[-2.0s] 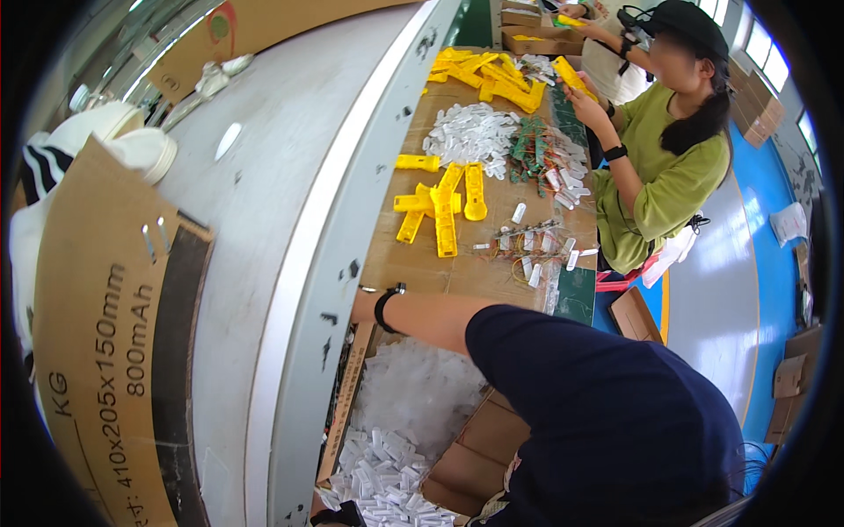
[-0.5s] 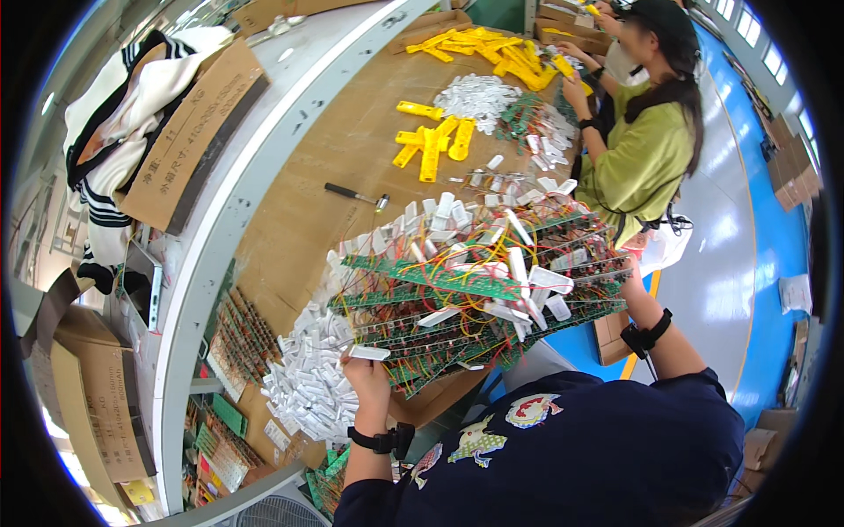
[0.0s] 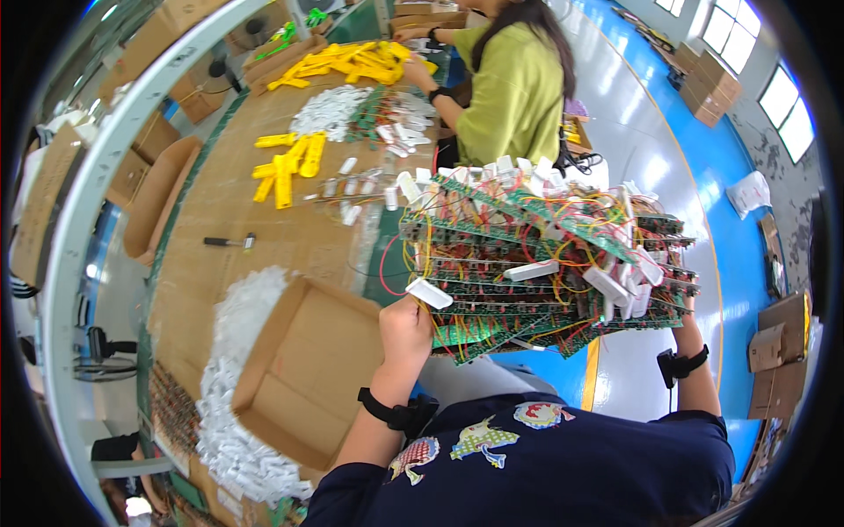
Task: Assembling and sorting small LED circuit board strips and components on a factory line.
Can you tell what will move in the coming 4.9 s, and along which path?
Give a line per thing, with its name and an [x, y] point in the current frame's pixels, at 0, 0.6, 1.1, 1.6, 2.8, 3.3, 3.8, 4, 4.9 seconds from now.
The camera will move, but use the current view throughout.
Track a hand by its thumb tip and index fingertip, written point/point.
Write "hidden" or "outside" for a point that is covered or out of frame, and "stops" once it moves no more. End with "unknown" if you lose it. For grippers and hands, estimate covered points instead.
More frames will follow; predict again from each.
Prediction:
large stack of wired circuit boards: [543, 261] [547, 284] [512, 290] [510, 298] [503, 305] [505, 306] [500, 299] stops
left hand: [422, 303]/[428, 302] [469, 293]/[470, 294] [437, 302]/[440, 292] [429, 306]/[426, 296] [438, 302]/[426, 308] [439, 301]/[430, 312] [439, 306]/[435, 322] [432, 313]/[423, 317] [485, 210]/[485, 209]
right hand: [684, 266]/[663, 259] [629, 317]/[614, 317] [565, 323]/[568, 320] [556, 332]/[560, 322] [554, 319]/[550, 322] [555, 320]/[549, 323] [563, 322]/[556, 329] [563, 328]/[565, 335] [506, 323]/[501, 304]

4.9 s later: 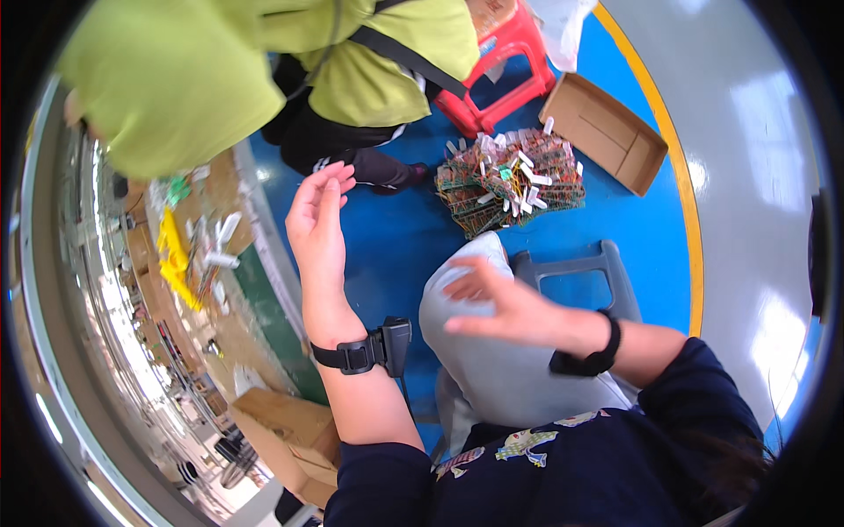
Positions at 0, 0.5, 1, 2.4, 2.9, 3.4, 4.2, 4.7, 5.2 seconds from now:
shallow cardboard tray: [290, 441] [290, 441] [326, 413] [368, 388] [384, 384] [394, 387] [251, 387] hidden hidden
small wired LED piece: hidden hidden [355, 424] [283, 441] hidden hidden hidden hidden hidden
left hand: [332, 181]/[341, 168] [253, 400]/[252, 380] [327, 494]/[319, 495] [377, 475]/[378, 472] [391, 475]/[390, 472] [399, 470]/[407, 464] [339, 524]/[332, 518] outside outside/[438, 526]
right hand: [456, 325]/[455, 271] [399, 467]/[384, 447] [342, 414]/[320, 399] [256, 437]/[285, 435] [485, 242]/[490, 248] [553, 275]/[564, 275] [245, 382]/[251, 379] [222, 378]/[228, 379] [258, 379]/[263, 373]

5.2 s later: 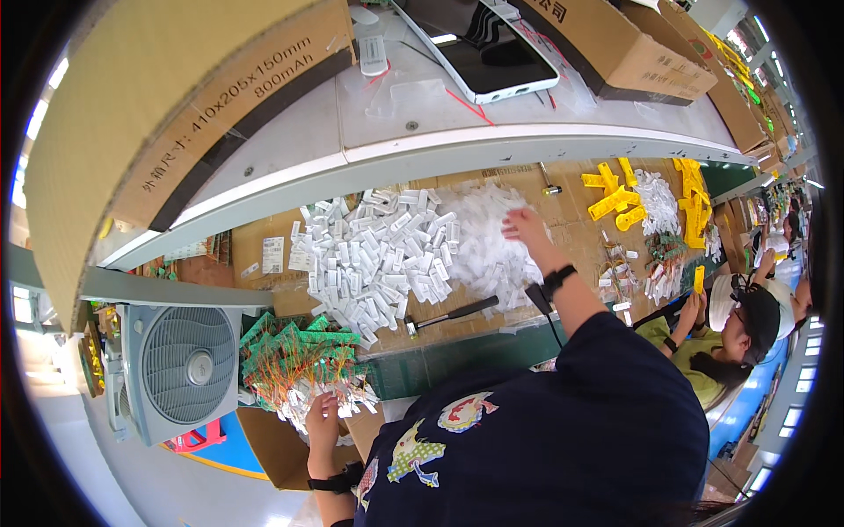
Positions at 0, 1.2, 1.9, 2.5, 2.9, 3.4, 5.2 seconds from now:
green circuit strip with wired LEDs: hidden hidden [259, 336] [273, 370] [312, 425] [335, 432] [388, 352]
left hand: [333, 403]/[331, 394] outside outside [306, 450]/[304, 445] [303, 444]/[287, 441] [335, 462]/[332, 458] [432, 370]/[428, 366]
right hand: [509, 214]/[507, 214] [435, 374]/[427, 370] [260, 327]/[261, 315] [284, 351]/[288, 344] [326, 403]/[318, 397] [374, 450]/[346, 438] [453, 317]/[452, 309]

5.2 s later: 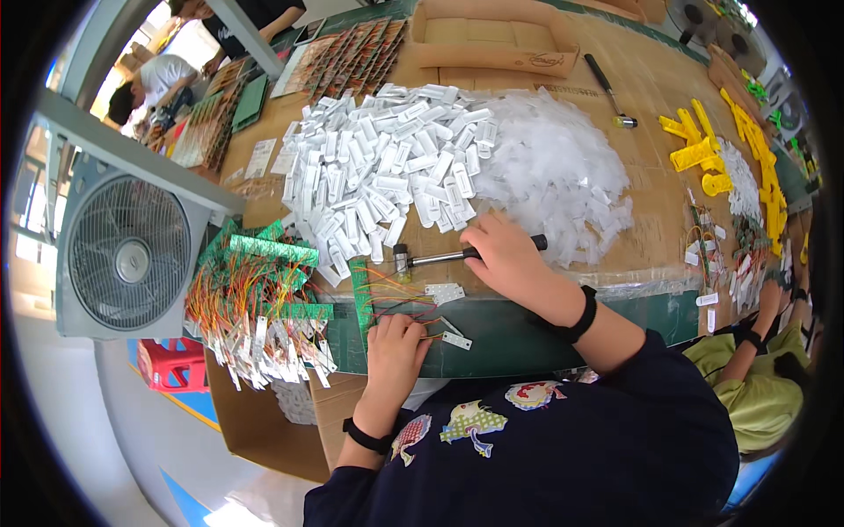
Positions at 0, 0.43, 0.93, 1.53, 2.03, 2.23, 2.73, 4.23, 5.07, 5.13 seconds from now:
small black-handled mallet: [464, 254] [486, 265] [598, 292] stops
white plastic LED housing: hidden hidden [448, 177] [376, 293] [384, 305] [399, 319] [415, 326] [466, 339] stops
left hand: [426, 343]/[421, 333] [417, 331]/[411, 332] [401, 325]/[396, 333] [365, 303]/[362, 323] [372, 312]/[367, 334] [392, 322]/[382, 337] [390, 334]/[387, 332] [405, 306]/[406, 314] [405, 308]/[398, 322] [406, 307]/[398, 319]
right hand: [472, 260]/[472, 245] [485, 277]/[486, 265] [447, 189]/[455, 181] [382, 275]/[377, 276] [401, 297]/[395, 294] [406, 321]/[406, 312] [429, 316]/[431, 310] [492, 212]/[497, 201] [424, 305]/[420, 293] [425, 303]/[421, 292]

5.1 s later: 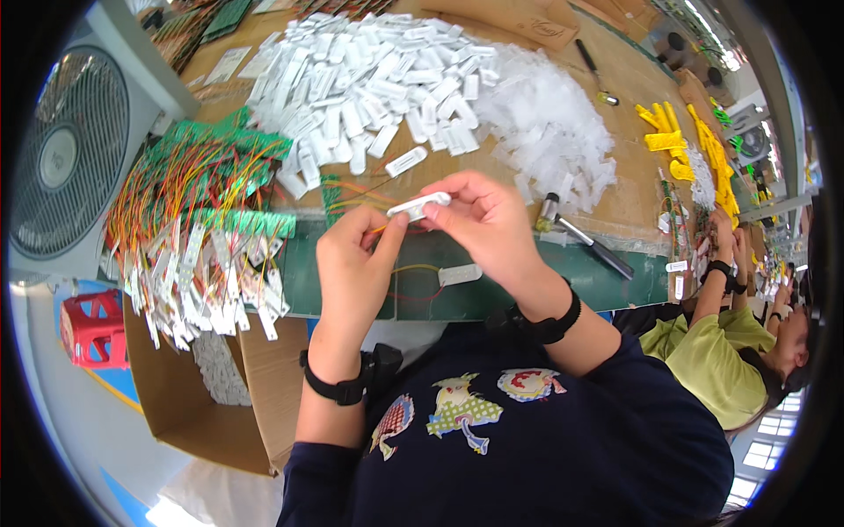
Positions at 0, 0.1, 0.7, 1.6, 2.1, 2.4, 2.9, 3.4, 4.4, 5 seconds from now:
green circuit strip with wired LEDs: [332, 208] [334, 202] [342, 245] [336, 201] [346, 239] [346, 239] [346, 239] [351, 238] [346, 237] [342, 236]
white plastic LED housing: [419, 207] [421, 204] [417, 228] [452, 248] stops
white plastic LED housing: [406, 161] [406, 161] [406, 161] [406, 161] [406, 161] [406, 161] [403, 161] [453, 188] [424, 202] [423, 202]
left hand: [400, 218]/[386, 239] [401, 219]/[386, 235] [377, 232]/[371, 238] [412, 200]/[407, 194] [74, 330]/[84, 298] [75, 216]/[79, 217] [425, 226]/[418, 221] [407, 197]/[400, 198] [419, 215]/[399, 205] [416, 217]/[402, 217]
right hand: [432, 210]/[427, 195] [432, 209]/[427, 195] [430, 226]/[430, 218] [466, 207]/[470, 196] [572, 320]/[574, 314] [569, 318]/[571, 315] [416, 158]/[412, 146] [471, 180]/[455, 193] [434, 172]/[434, 199] [422, 210]/[422, 212]

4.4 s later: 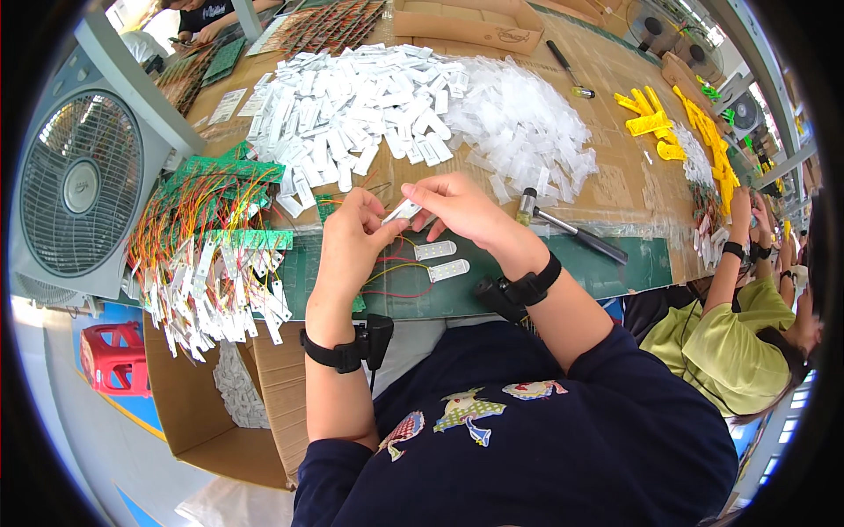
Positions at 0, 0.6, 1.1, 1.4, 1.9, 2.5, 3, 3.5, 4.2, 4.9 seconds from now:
green circuit strip with wired LEDs: [335, 248] [333, 248] [340, 249] [342, 268] [336, 234] [335, 232] [344, 261] [349, 266] [337, 230] [344, 260]
white plastic LED housing: [402, 211] [401, 211] [403, 195] [411, 224] [418, 226] [420, 233] [421, 224] stops
white plastic LED housing: hidden hidden hidden hidden hidden hidden hidden hidden [450, 149] [421, 177]
left hand: [399, 223]/[381, 216] [397, 226]/[385, 227] [378, 220]/[370, 200] [378, 194]/[372, 198] [397, 206]/[389, 202] [403, 225]/[391, 214] [383, 164]/[381, 170] [379, 169]/[372, 181] [420, 217]/[400, 213] [390, 177]/[384, 179]
right hand: [407, 182]/[412, 207] [399, 217]/[402, 220] [404, 202]/[398, 195] [417, 225]/[412, 220] [426, 226]/[420, 222] [430, 227]/[429, 224] [434, 219]/[433, 216] [446, 260]/[442, 262] [458, 153]/[457, 143] [417, 169]/[409, 161]

